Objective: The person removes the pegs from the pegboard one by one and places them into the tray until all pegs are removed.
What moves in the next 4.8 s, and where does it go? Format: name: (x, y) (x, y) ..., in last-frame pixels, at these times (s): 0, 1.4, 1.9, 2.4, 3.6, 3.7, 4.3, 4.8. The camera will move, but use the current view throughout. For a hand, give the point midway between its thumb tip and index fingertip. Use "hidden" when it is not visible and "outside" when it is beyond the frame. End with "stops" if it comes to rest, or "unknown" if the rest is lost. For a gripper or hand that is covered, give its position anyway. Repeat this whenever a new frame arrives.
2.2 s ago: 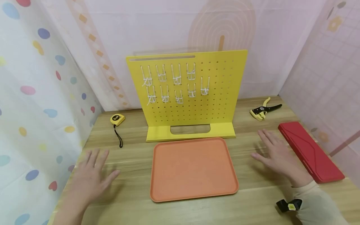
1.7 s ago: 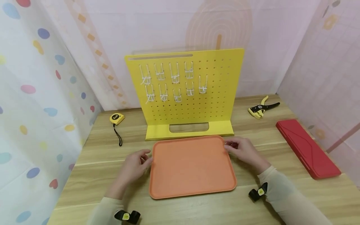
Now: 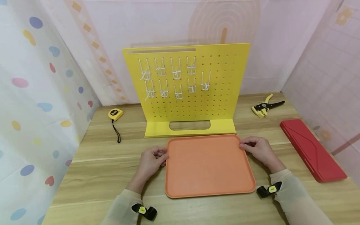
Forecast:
white wire peg hook: (150, 91) (150, 91) (150, 91) (150, 90) (153, 109) (156, 118) (173, 144) (209, 158)
left hand: (161, 152) (138, 106) (141, 97) (145, 95) (141, 109) (142, 116) (163, 139) (204, 148)

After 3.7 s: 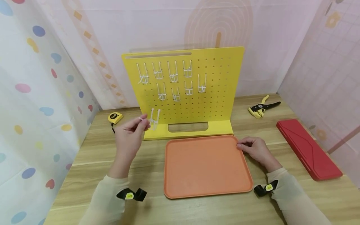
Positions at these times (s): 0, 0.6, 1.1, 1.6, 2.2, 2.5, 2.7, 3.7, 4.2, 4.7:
white wire peg hook: (154, 120) (171, 145) (207, 158) (226, 152) (230, 151) stops
left hand: (140, 118) (161, 140) (201, 148) (221, 141) (227, 142) (227, 143) (227, 144) (228, 146) (227, 146) (211, 141)

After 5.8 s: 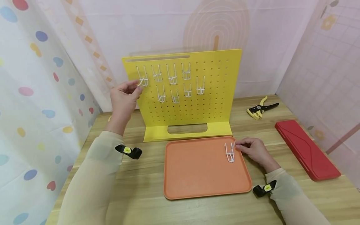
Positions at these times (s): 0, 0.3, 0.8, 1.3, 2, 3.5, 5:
white wire peg hook: (143, 79) (143, 79) (143, 79) (144, 97) (158, 149) (215, 155) (220, 157)
left hand: (134, 85) (135, 85) (133, 83) (131, 94) (146, 140) (210, 144) (216, 148)

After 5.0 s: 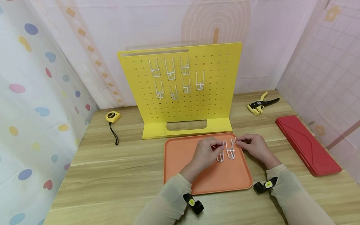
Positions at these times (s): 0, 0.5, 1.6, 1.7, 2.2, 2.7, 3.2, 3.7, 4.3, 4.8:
white wire peg hook: (159, 92) (159, 92) (159, 92) (159, 92) (159, 92) (160, 92) (160, 92) (159, 92) (171, 122) (180, 141)
left hand: (216, 145) (215, 146) (181, 130) (171, 125) (149, 103) (155, 96) (152, 95) (151, 95) (160, 116) (172, 133)

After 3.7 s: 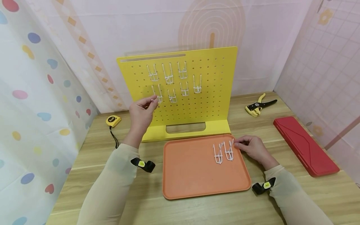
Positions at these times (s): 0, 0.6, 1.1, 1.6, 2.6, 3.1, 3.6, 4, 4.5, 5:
white wire peg hook: (157, 96) (170, 124) (178, 143) (197, 150) (207, 156) stops
left hand: (150, 98) (159, 119) (171, 135) (189, 139) (202, 148) (202, 148) (198, 143) (176, 131) (144, 103) (142, 81)

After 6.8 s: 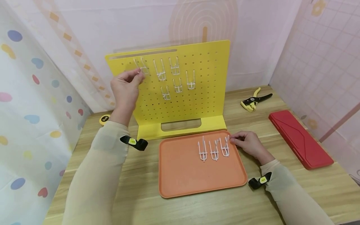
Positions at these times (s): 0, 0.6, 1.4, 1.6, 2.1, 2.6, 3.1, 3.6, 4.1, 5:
white wire peg hook: (142, 68) (154, 108) (186, 150) (189, 151) stops
left hand: (135, 72) (141, 106) (179, 143) (182, 144) (185, 146) (185, 147) (185, 146) (184, 143) (152, 105) (154, 77)

